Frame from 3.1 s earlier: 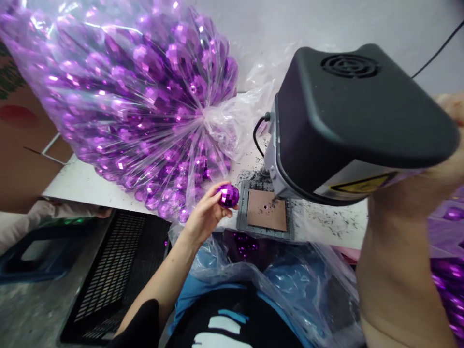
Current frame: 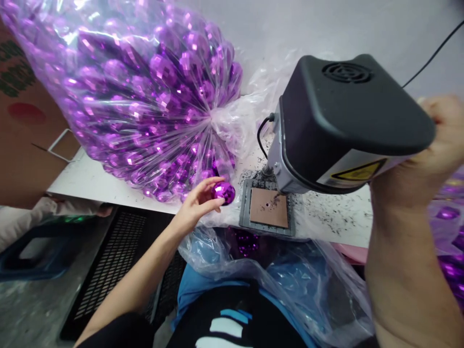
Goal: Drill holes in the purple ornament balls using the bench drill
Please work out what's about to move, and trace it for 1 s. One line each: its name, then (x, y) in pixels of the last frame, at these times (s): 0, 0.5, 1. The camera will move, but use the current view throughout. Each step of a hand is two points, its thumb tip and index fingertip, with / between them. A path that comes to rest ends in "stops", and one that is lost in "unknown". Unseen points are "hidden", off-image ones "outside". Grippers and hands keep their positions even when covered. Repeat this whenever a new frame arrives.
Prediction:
purple faceted ornament ball: (224, 193) (255, 208) (261, 200)
left hand: (224, 200)/(226, 182) (253, 202)/(257, 199) (269, 204)/(262, 191)
right hand: (409, 99)/(395, 139) (415, 97)/(408, 140) (431, 94)/(417, 138)

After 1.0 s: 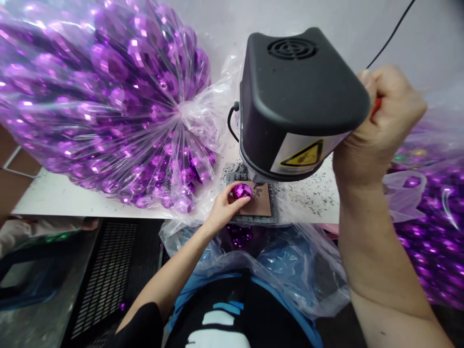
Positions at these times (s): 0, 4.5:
left hand: (249, 197)/(243, 184) (239, 204)/(235, 190)

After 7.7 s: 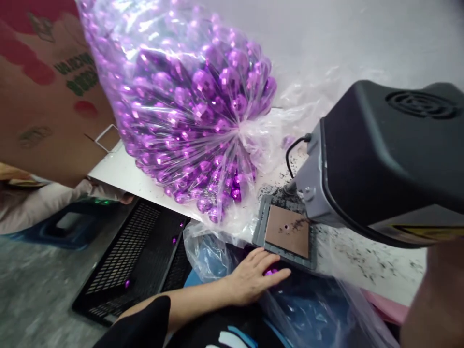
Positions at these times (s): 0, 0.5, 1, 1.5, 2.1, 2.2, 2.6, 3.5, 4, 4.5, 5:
purple faceted ornament ball: hidden hidden hidden hidden hidden hidden hidden (248, 207) (266, 222) (270, 245) (272, 235)
large clear bag of purple balls: (185, 106) (182, 103) (177, 96) (173, 101) (176, 102) (175, 102) (175, 99) (171, 105) (182, 108) stops
clear plastic collection bag: (290, 292) (240, 268) (284, 301) stops
left hand: (274, 289)/(291, 276) (161, 183)/(149, 178) (209, 178)/(196, 171) (196, 187)/(193, 177) (209, 183)/(210, 173) (206, 180)/(208, 177) (201, 176)/(204, 181) (230, 203)/(233, 186) (235, 223)/(238, 207) (274, 244)/(276, 232) (273, 230)/(274, 227)

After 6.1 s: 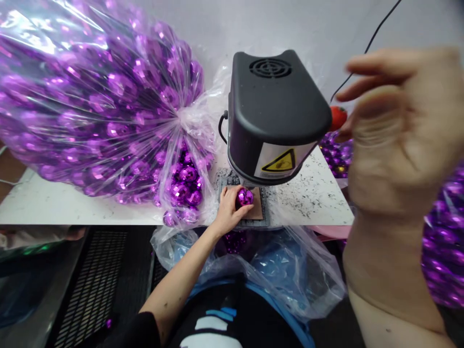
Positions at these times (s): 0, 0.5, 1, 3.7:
drill lever with red handle: (337, 118) (344, 135) (320, 217) hidden
clear plastic collection bag: (251, 263) (251, 263) (251, 263) (234, 264)
left hand: (252, 204)/(246, 191) (252, 204)/(247, 189) (251, 205)/(247, 188) (187, 293)/(202, 293)
right hand: (384, 89)/(344, 73) (319, 123)/(321, 141) (297, 198)/(296, 202) (256, 276)/(248, 249)

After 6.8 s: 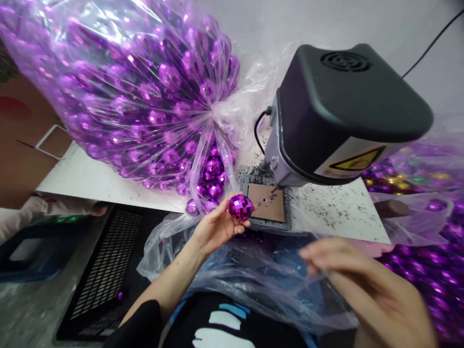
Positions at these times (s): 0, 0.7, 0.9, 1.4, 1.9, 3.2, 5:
purple faceted ornament ball: (240, 207) (256, 195) (260, 194) (267, 196) (267, 199) (268, 197) (264, 203)
left hand: (232, 201)/(244, 194) (260, 193)/(257, 189) (266, 196)/(262, 188) (274, 202)/(269, 189) stops

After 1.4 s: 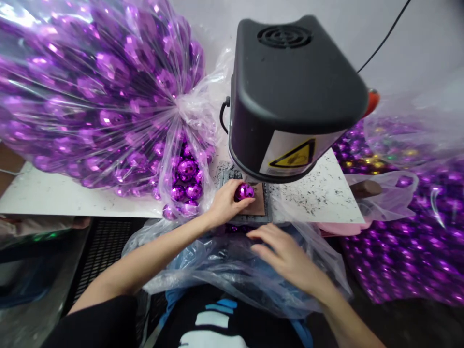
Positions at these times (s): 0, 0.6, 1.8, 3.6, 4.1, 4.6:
purple faceted ornament ball: (245, 193) (245, 196) (247, 194) (244, 200) (243, 203) hidden
drill lever with red handle: (372, 102) hidden (368, 105) hidden (378, 123) (380, 115)
left hand: (252, 198)/(247, 186) (250, 199)/(247, 187) (252, 197)/(247, 189) (255, 199)/(250, 188) (251, 210)/(246, 193) (202, 185)/(202, 170)
right hand: (252, 246)/(245, 238) (272, 245)/(264, 240) (340, 85)/(322, 108) unknown

